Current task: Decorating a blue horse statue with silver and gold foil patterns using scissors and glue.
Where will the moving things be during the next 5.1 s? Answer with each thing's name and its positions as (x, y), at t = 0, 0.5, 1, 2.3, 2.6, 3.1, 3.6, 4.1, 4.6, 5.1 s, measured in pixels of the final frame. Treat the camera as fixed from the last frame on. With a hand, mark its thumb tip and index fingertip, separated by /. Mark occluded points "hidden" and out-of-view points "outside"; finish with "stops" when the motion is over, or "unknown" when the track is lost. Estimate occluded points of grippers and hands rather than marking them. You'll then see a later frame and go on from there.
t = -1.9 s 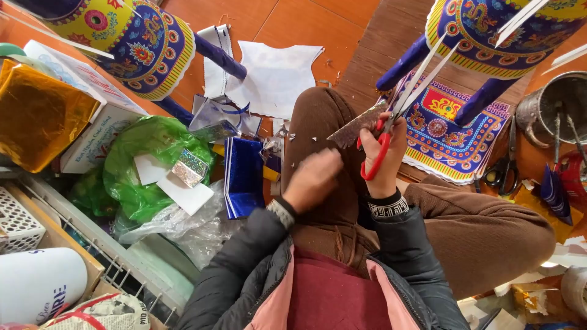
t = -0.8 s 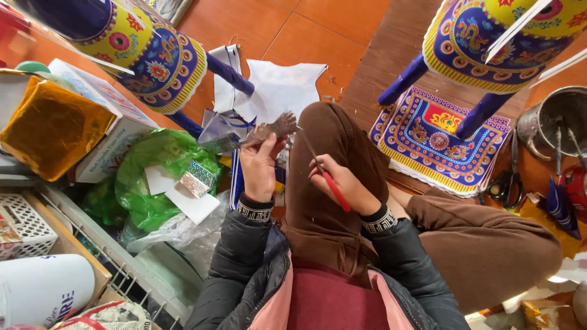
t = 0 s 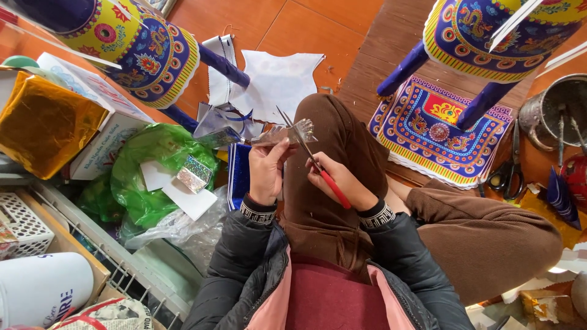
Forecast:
red-handled scissors: (315, 163) (308, 168) (298, 178) (301, 175) (299, 178) (305, 185) (307, 183) (305, 188) (305, 195) (376, 182)
fringed silver foil cutout: (286, 135) (283, 143) (289, 145) (289, 150) (279, 143) (253, 155) (266, 186) (263, 186) (268, 208) (291, 153)
left hand: (287, 141)/(279, 134) (288, 148)/(279, 143) (271, 142)/(267, 146) (277, 151)/(272, 149) (263, 142)/(259, 144) (240, 145)/(231, 141) (273, 172)/(279, 166) (274, 179)/(282, 177) (276, 200)/(276, 201) (287, 141)/(292, 145)
right hand: (307, 177)/(308, 169) (307, 183)/(307, 178) (293, 185)/(294, 170) (308, 188)/(308, 184) (302, 190)/(303, 182) (308, 195)/(307, 189) (310, 195)/(308, 184) (311, 200)/(307, 192) (310, 205)/(305, 200) (369, 192)/(375, 190)

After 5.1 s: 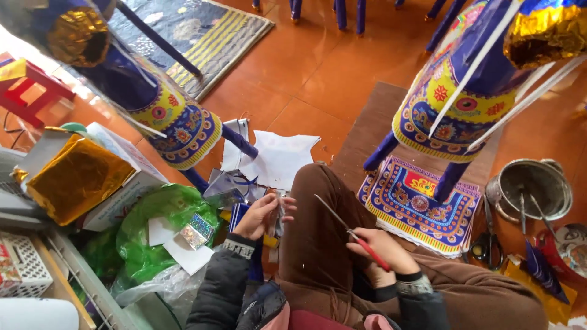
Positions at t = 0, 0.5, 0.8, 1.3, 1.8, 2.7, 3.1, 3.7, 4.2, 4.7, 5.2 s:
red-handled scissors: (353, 236) (455, 248) (490, 248) (489, 249) (478, 237) stops
fringed silver foil cutout: (279, 211) (348, 216) (347, 218) (351, 221) (370, 222) (371, 233) (375, 236) (380, 238) (388, 232) (387, 230) (388, 225)
left hand: (276, 200)/(280, 203) (353, 198)/(361, 204) (358, 208)/(365, 202) (362, 211)/(371, 203) (378, 209)/(380, 206) (380, 213)/(387, 218) (378, 208)/(391, 215) (385, 216)/(396, 222) (385, 219)/(387, 220) (384, 219)/(386, 217) (383, 217)/(386, 214)
right hand: (350, 248)/(356, 247) (429, 254)/(437, 250) (475, 244)/(471, 260) (491, 250)/(510, 249) (403, 217)/(407, 207) (383, 221)/(379, 223) (385, 220)/(381, 217) (383, 227)/(382, 227) (396, 223)/(392, 226) (388, 230)/(390, 224) (388, 227)/(391, 220)

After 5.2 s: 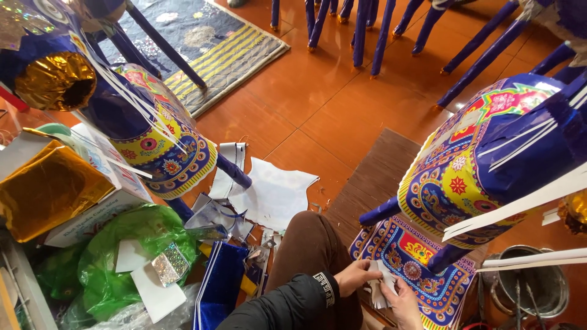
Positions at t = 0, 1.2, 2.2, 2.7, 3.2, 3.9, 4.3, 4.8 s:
right hand: (382, 285)/(384, 276) (384, 282)/(387, 275) (393, 274)/(387, 273) (387, 274)/(383, 274) (391, 278)/(390, 283) (393, 280)/(392, 284) (398, 274)/(392, 274) (396, 274)/(387, 272)

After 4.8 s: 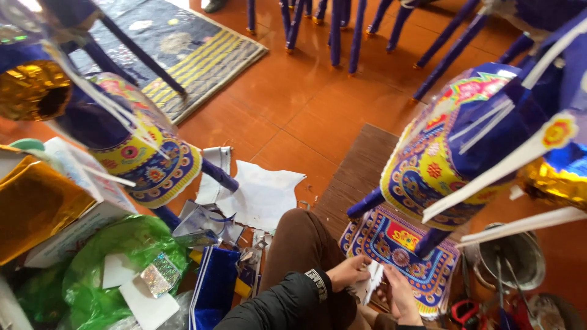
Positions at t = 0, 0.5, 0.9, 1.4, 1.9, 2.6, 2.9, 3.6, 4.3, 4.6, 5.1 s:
left hand: (368, 276)/(373, 266) (364, 276)/(381, 261) (362, 272)/(378, 260) (367, 271)/(380, 262) (366, 269)/(367, 261) (371, 266)/(369, 265) (373, 265)/(369, 263) (372, 266)/(370, 264) (379, 274)/(374, 269) stops
right hand: (387, 268)/(379, 266) (385, 267)/(378, 266) (383, 265)/(376, 263) (386, 264)/(377, 262) (380, 265)/(374, 260) (382, 263)/(384, 253) (381, 263)/(379, 264) (379, 262)/(378, 268) (380, 260)/(379, 267) (379, 258)/(375, 262) (380, 259)/(374, 261)

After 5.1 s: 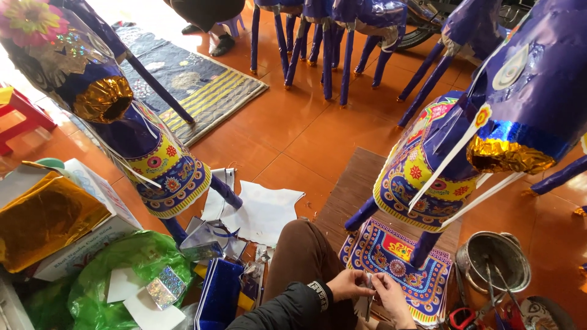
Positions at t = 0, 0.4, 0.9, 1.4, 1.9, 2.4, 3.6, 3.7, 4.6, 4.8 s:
fringed silver foil cutout: (368, 293) (367, 296) (368, 300) (370, 300) (367, 299) (369, 303) (383, 293) (382, 293) (409, 279) (392, 281)
left hand: (371, 294)/(367, 288) (374, 294)/(368, 289) (371, 294)/(367, 293) (372, 293)/(367, 292) (374, 289)/(367, 291) (375, 287)/(367, 291) (257, 252)/(255, 253) (261, 263)/(257, 251) (393, 289)/(397, 281) (385, 289)/(388, 283)
right hand: (373, 278)/(368, 280) (374, 279)/(370, 280) (380, 287)/(376, 286) (381, 282)/(377, 288) (378, 280)/(373, 285) (377, 285)/(373, 286) (406, 278)/(404, 278) (404, 277)/(401, 280) (417, 282)/(411, 281) (455, 290)/(451, 291)

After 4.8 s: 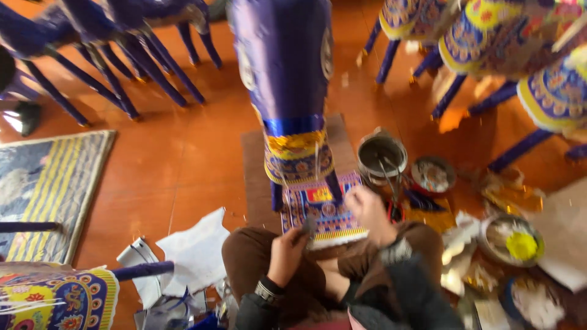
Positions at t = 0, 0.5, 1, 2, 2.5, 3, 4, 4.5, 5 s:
fringed silver foil cutout: (307, 228) (301, 246) (315, 238) (248, 186) (256, 167) (260, 166) (234, 137) (231, 120) (217, 158)
glue brush with white tip: (384, 171) (385, 161) (372, 185) (416, 83) (320, 70) (303, 65) (354, 18) (342, 14) (441, 116)
left hand: (306, 240)/(306, 233) (295, 250)/(298, 238) (310, 241)/(312, 238) (228, 173)/(243, 180) (239, 148)/(254, 154) (241, 144)/(253, 149) (210, 120)/(226, 128) (213, 114)/(229, 125) (200, 161)/(209, 158)
right hand: (348, 199)/(347, 202) (388, 171)/(389, 170) (374, 204)/(375, 195) (353, 126)/(344, 110) (321, 108)/(313, 77) (312, 111)/(307, 77) (335, 72)/(323, 42) (330, 70)/(318, 34) (371, 127)/(366, 115)

